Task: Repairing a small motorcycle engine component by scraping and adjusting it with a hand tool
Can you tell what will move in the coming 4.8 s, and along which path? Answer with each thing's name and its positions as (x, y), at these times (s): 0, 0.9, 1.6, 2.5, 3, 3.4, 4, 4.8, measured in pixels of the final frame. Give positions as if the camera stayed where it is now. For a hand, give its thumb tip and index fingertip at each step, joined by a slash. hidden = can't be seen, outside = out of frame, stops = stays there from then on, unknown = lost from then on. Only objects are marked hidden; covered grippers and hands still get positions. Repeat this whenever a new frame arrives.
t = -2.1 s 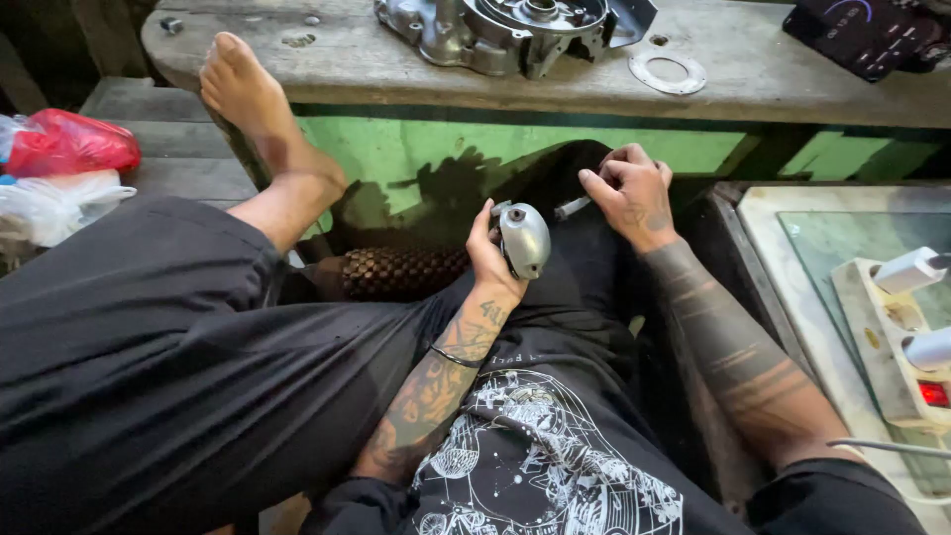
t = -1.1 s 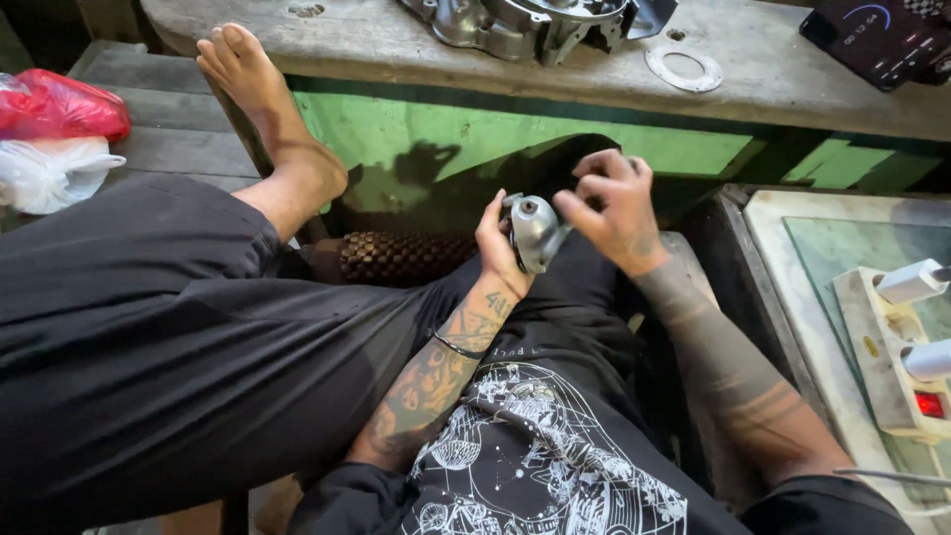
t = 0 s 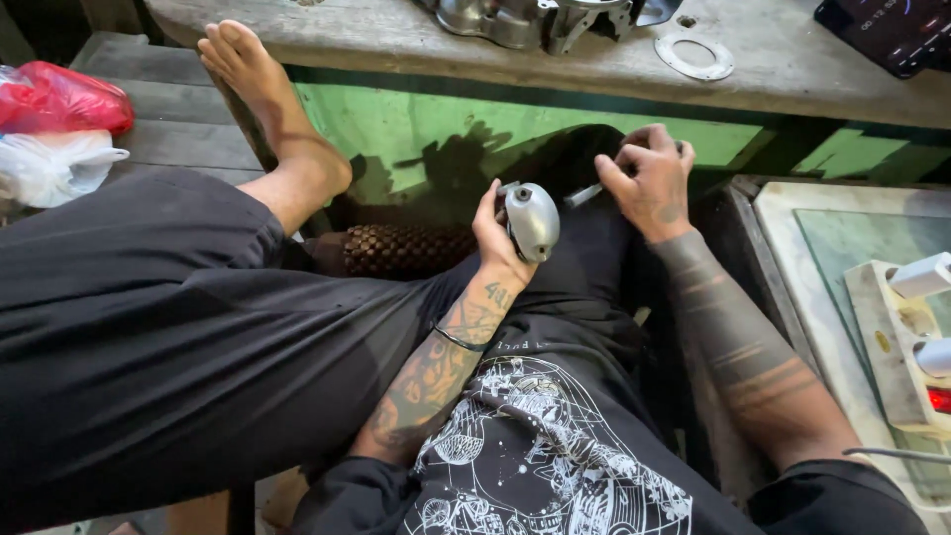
small silver engine part: (530, 221) (531, 221) (524, 219) (533, 222) (536, 224) (542, 226) (549, 224) (559, 226)
small dark cleaning brush: (600, 187) (600, 192) (590, 190) (599, 192) (575, 213) (578, 214) (607, 194) (610, 189)
left hand: (497, 180)/(513, 193) (499, 180)/(515, 193) (494, 182)/(511, 191) (500, 182)/(517, 196) (510, 180)/(525, 195) (517, 180)/(532, 194) (521, 186)/(535, 178) (546, 179)/(536, 219)
right hand: (599, 162)/(622, 174) (592, 171)/(614, 183) (582, 170)/(605, 179) (589, 169)/(611, 184) (553, 193)/(581, 204) (555, 196)/(585, 204) (602, 167)/(618, 185) (605, 160)/(622, 176)

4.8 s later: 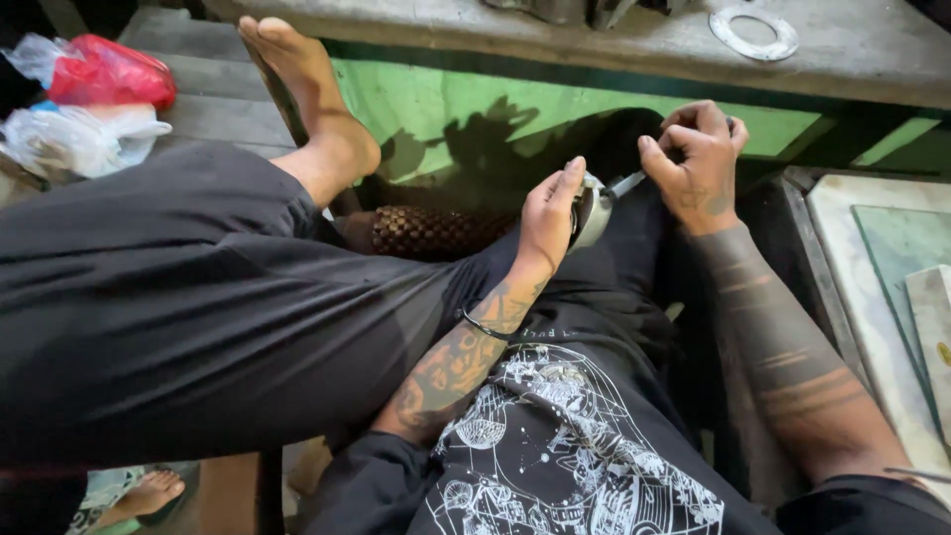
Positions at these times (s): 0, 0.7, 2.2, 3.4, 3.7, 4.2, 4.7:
small silver engine part: (588, 211) (553, 172) (544, 173) (569, 214) stops
small dark cleaning brush: (645, 174) (603, 177) (593, 214) (640, 164) (630, 188) (620, 190) (626, 185)
left hand: (578, 162)/(565, 203) (541, 160)/(532, 176) (566, 192)/(534, 179) (566, 161)/(576, 187) (576, 154)/(587, 184) (574, 154)/(583, 188) (573, 155)/(580, 190)
right hand: (642, 143)/(659, 160) (608, 170)/(614, 206) (591, 201)/(621, 241) (627, 161)/(646, 164) (619, 186)/(639, 192) (612, 190)/(634, 201) (619, 180)/(637, 193)

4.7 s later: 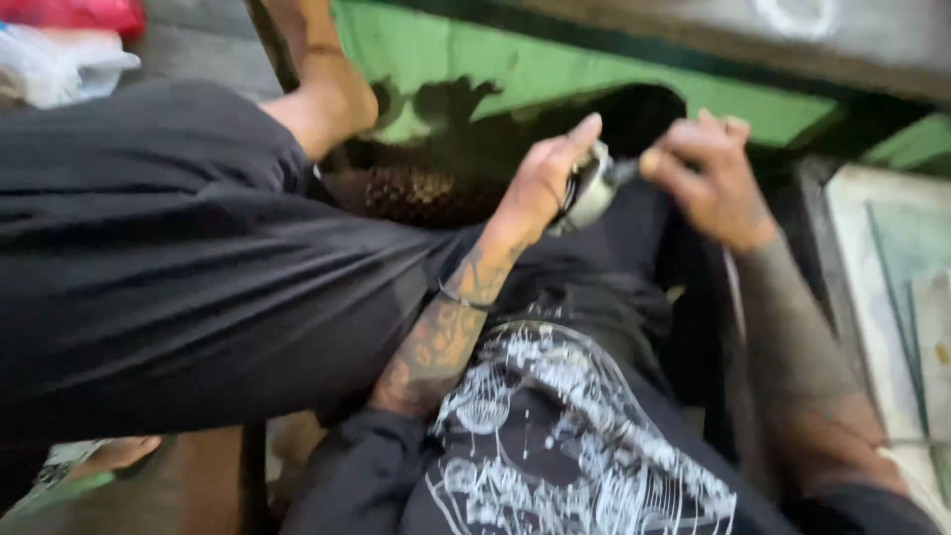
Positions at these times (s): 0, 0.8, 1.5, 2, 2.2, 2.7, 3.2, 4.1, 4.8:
small silver engine part: (585, 190) (575, 200) (573, 166) (578, 179) (582, 188) (569, 173) (506, 149) (501, 150) (531, 163)
small dark cleaning brush: (645, 163) (641, 172) (616, 175) (639, 159) (675, 147) (670, 137) (574, 188) (570, 186) (609, 179)
left hand: (596, 127)/(598, 165) (598, 140)/(600, 172) (593, 123)/(578, 158) (590, 125)/(579, 166) (590, 125)/(569, 170) (560, 101)/(570, 127) (459, 107)/(467, 110) (447, 106)/(460, 111) (498, 111)/(517, 119)
right hand: (639, 158)/(655, 173) (636, 171)/(658, 177) (624, 176)/(640, 197) (633, 157)/(648, 161) (670, 141)/(689, 159) (650, 129)/(672, 140) (573, 191)/(592, 202) (568, 187)/(576, 195) (605, 173)/(620, 191)

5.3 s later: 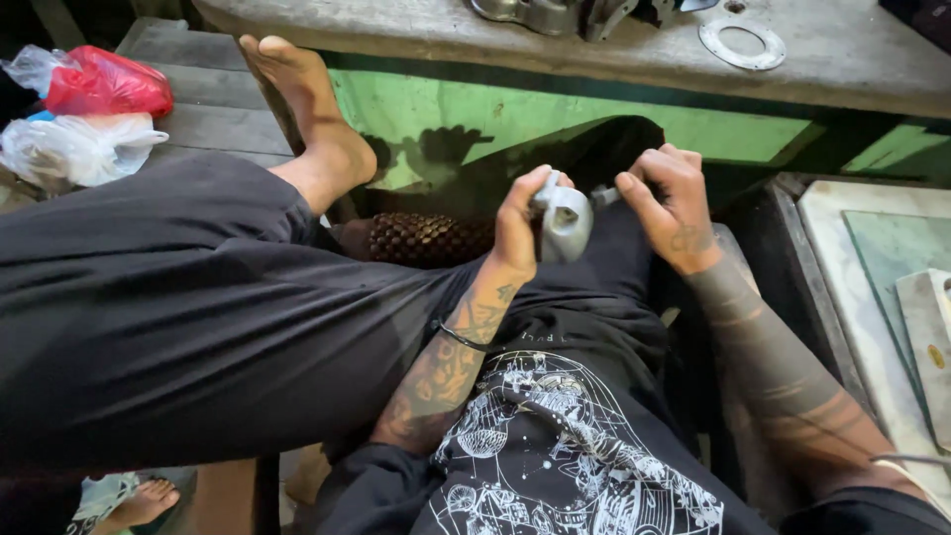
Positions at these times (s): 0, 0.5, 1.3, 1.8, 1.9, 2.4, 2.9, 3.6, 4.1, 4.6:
small silver engine part: (563, 220) (572, 227) (593, 247) (592, 242) (598, 246) (616, 261) (613, 255) (582, 243) (583, 239) (573, 206)
small dark cleaning brush: (621, 190) (625, 194) (626, 215) (618, 216) (623, 217) (667, 188) (636, 242) (630, 239) (635, 208) (663, 151)
left hand: (547, 166)/(567, 189) (562, 170)/(569, 204) (596, 200)/(616, 215) (595, 194)/(598, 230) (597, 199)/(604, 234) (617, 205)/(593, 251) (608, 204)/(586, 245) (568, 220)/(569, 185) (556, 194)/(558, 182) (543, 156)/(547, 171)
right hand: (617, 176)/(637, 200) (621, 182)/(647, 198) (612, 201)/(639, 215) (611, 204)/(646, 208) (616, 202)/(655, 211) (664, 159)/(701, 190) (628, 208)/(671, 234) (609, 220)/(644, 235) (630, 178)/(655, 196) (678, 157)/(662, 162)

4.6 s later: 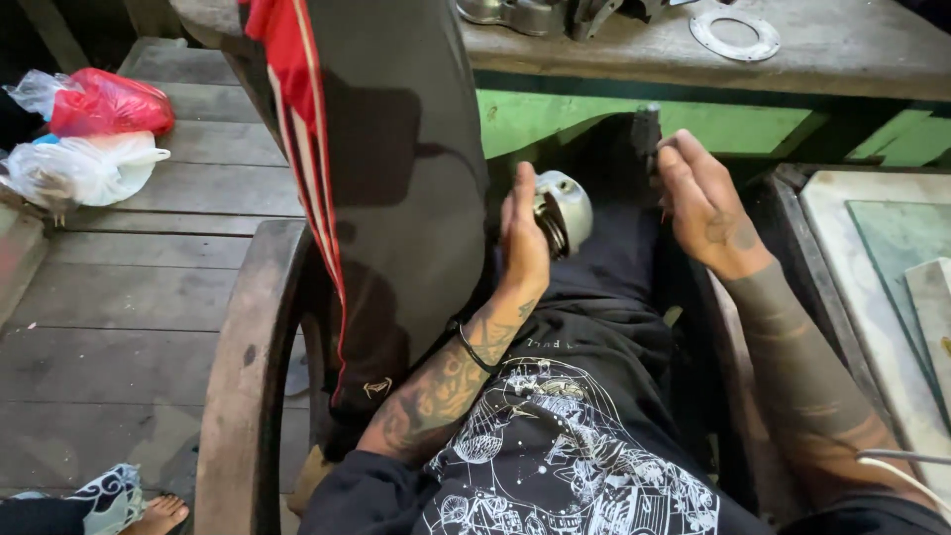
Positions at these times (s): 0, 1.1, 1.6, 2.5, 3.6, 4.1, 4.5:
small silver engine part: (562, 213) (513, 202) (511, 201) (537, 231) (528, 220) (517, 212) (525, 213)
small dark cleaning brush: (651, 153) (570, 207) (565, 242) (601, 202) (577, 216) (558, 244) (574, 211)
left hand: (528, 163)/(535, 177) (512, 185)/(497, 201) (516, 196)/(497, 211) (525, 185)/(526, 220) (507, 181)/(519, 211) (504, 195)/(501, 218) (509, 182)/(511, 213)
right hand: (666, 159)/(651, 165) (580, 218)/(573, 209) (573, 239)/(571, 242) (583, 219)/(592, 208) (582, 222)/(588, 219) (566, 240)/(575, 255) (572, 219)/(584, 211)

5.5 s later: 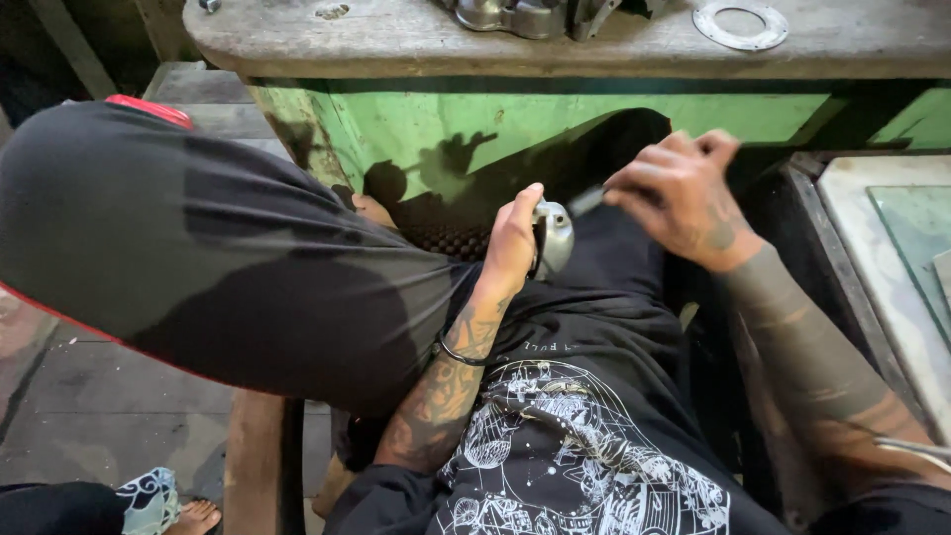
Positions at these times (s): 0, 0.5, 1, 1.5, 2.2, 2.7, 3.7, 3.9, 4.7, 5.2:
small silver engine part: (551, 238) (538, 220) (538, 205) (543, 206) (541, 228) (552, 238) (559, 267) (557, 257) (493, 214) (484, 214)
small dark cleaning brush: (606, 193) (563, 211) (569, 218) (585, 240) (628, 164) (608, 195) (621, 204) (635, 185) (555, 240) (543, 254)
left hand: (538, 188)/(547, 203) (511, 180)/(535, 195) (529, 189)/(522, 216) (548, 194)/(531, 200) (508, 177)/(529, 188) (536, 184)/(551, 216) (567, 201)/(577, 230) (556, 195)/(569, 229) (441, 187)/(460, 188) (429, 182)/(445, 188)
right hand: (604, 198)/(614, 188) (571, 218)/(567, 206) (571, 222)/(571, 224) (569, 220)/(573, 227) (623, 168)/(628, 160) (594, 206)/(598, 197) (608, 218)/(612, 212) (616, 201)/(624, 193) (556, 249)/(555, 230) (551, 251)/(554, 252)

